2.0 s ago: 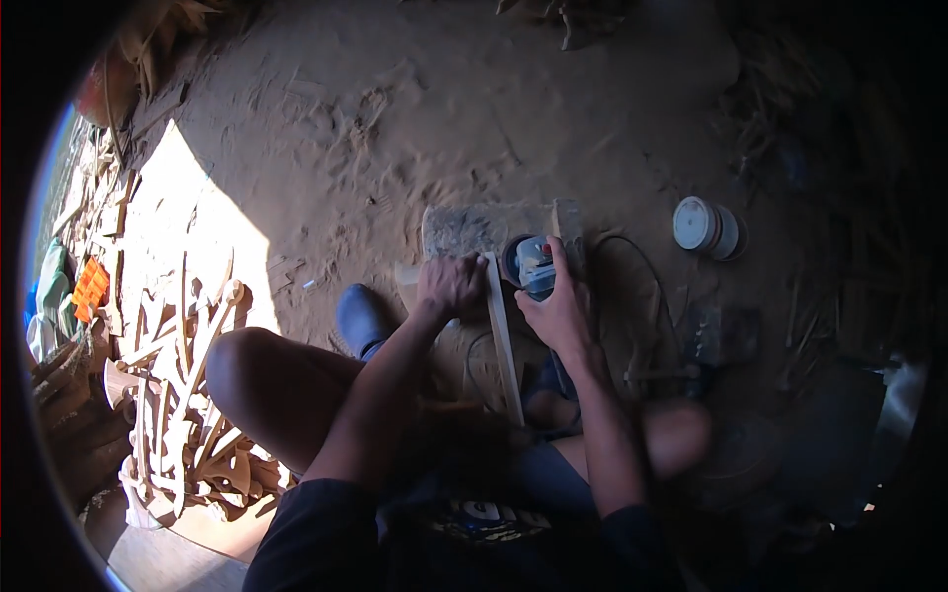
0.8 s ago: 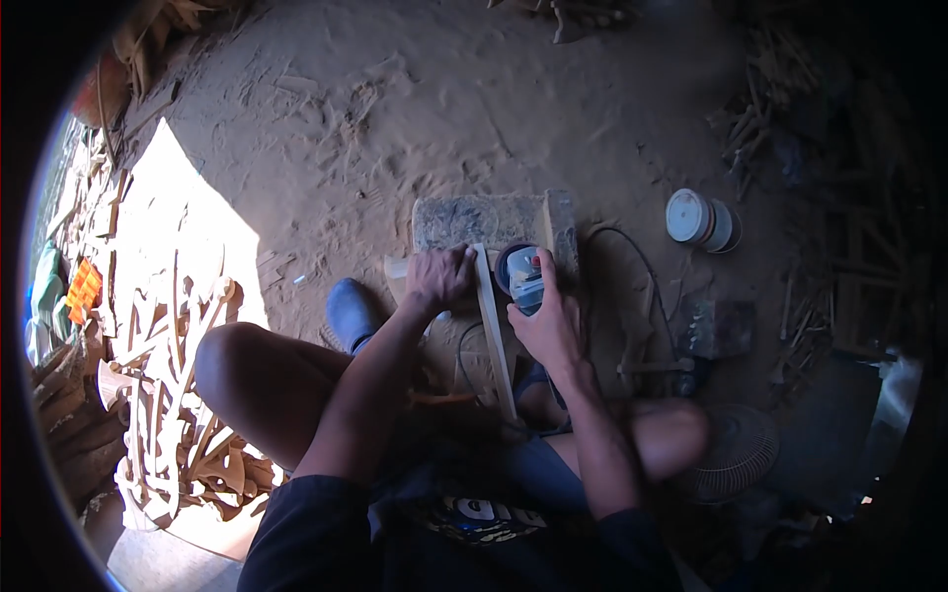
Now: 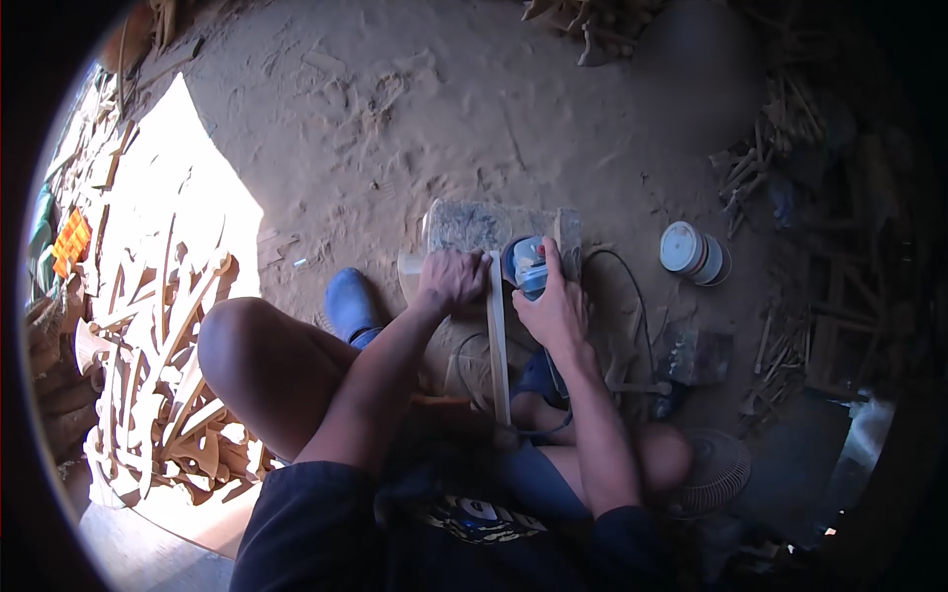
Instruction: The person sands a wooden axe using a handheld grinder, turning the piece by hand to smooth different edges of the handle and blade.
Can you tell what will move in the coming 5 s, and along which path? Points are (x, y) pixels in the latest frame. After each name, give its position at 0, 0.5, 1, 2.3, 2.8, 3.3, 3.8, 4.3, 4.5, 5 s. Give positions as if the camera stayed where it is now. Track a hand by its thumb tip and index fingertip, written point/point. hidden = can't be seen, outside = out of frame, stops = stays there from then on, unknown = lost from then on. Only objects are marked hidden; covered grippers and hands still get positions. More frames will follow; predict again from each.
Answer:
wooden axe: (496, 314) (497, 314) (506, 294) (499, 307) (499, 303) (499, 301) (488, 317) stops
handheld angle grinder: (532, 269) (546, 299) (609, 311) (568, 271) (579, 285) (592, 318) (582, 313) (542, 314) (540, 311) (533, 318)
left hand: (488, 256)/(474, 267) (490, 258)/(474, 268) (501, 229)/(484, 235) (515, 247)/(498, 247) (509, 246)/(495, 247) (509, 241)/(495, 242) (495, 258)/(479, 261) stops
right hand: (523, 294)/(551, 238) (537, 322)/(568, 268) (589, 330)/(638, 290) (555, 287)/(595, 241) (562, 299)/(603, 259) (575, 327)/(616, 296) (566, 333)/(605, 289) (529, 337)/(562, 286) (524, 331)/(559, 282) (521, 342)/(552, 292)

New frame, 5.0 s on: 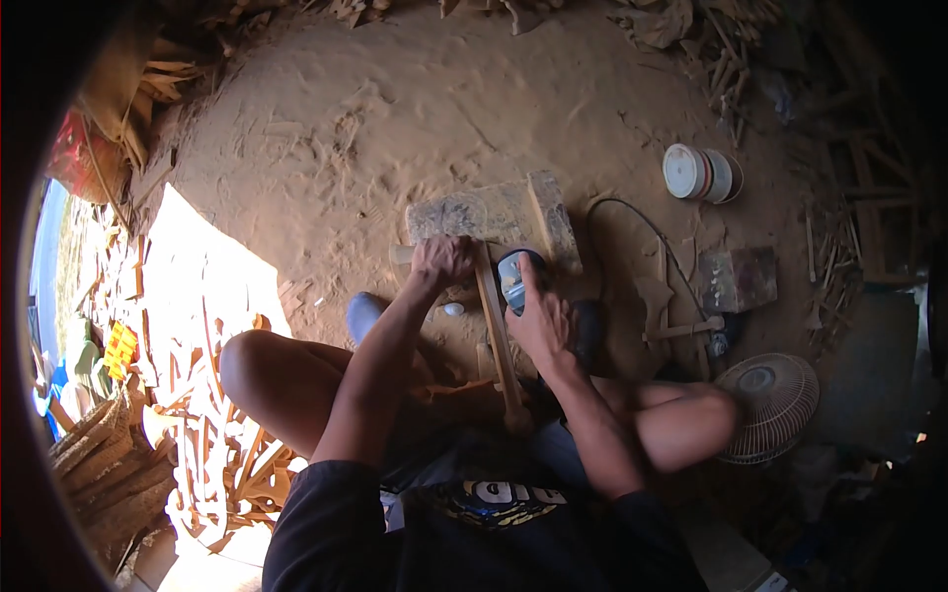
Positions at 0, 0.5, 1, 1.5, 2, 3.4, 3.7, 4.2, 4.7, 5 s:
wooden axe: (490, 302) (490, 302) (490, 301) (488, 298) (500, 304) (478, 266) stops
handheld angle grinder: (517, 284) (542, 278) (552, 274) (560, 276) (650, 262) (565, 281) (544, 290) (535, 291) (563, 278) (533, 289)
left hand: (473, 243)/(461, 253) (474, 247)/(465, 250) (474, 241)/(462, 252) (474, 240)/(462, 252) (491, 270)/(475, 244) (472, 241)/(426, 199) stops
right hand: (514, 311)/(528, 254) (532, 305)/(556, 250) (539, 298)/(567, 247) (543, 291)/(572, 248) (629, 279)/(673, 226) (558, 308)/(578, 248) (540, 317)/(552, 260) (534, 316)/(541, 261) (554, 301)/(571, 248) (532, 313)/(541, 259)

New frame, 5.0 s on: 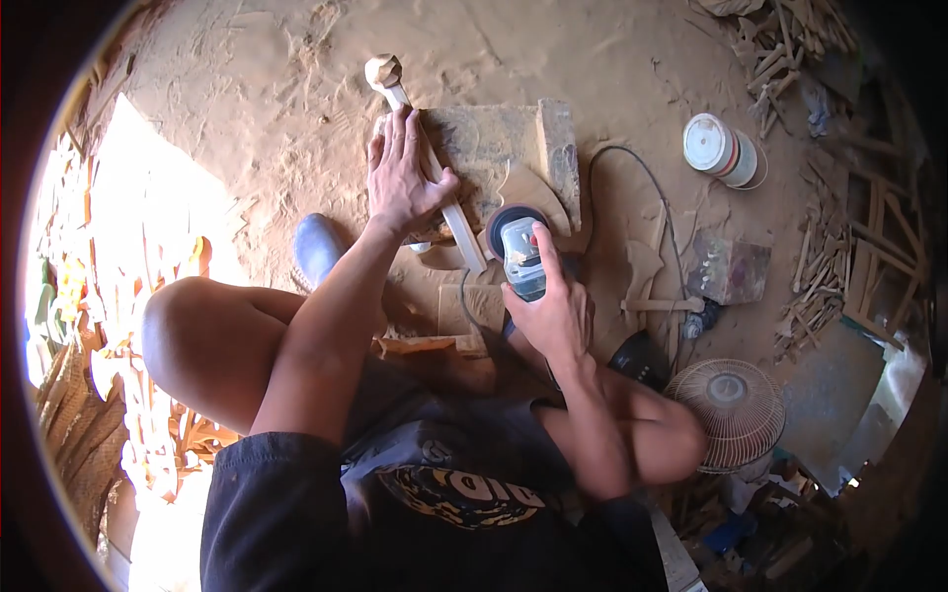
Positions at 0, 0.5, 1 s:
handheld angle grinder: (523, 256) (510, 249) (592, 242)
right hand: (516, 283)/(542, 221) (503, 281)/(526, 217) (569, 258)/(615, 213)

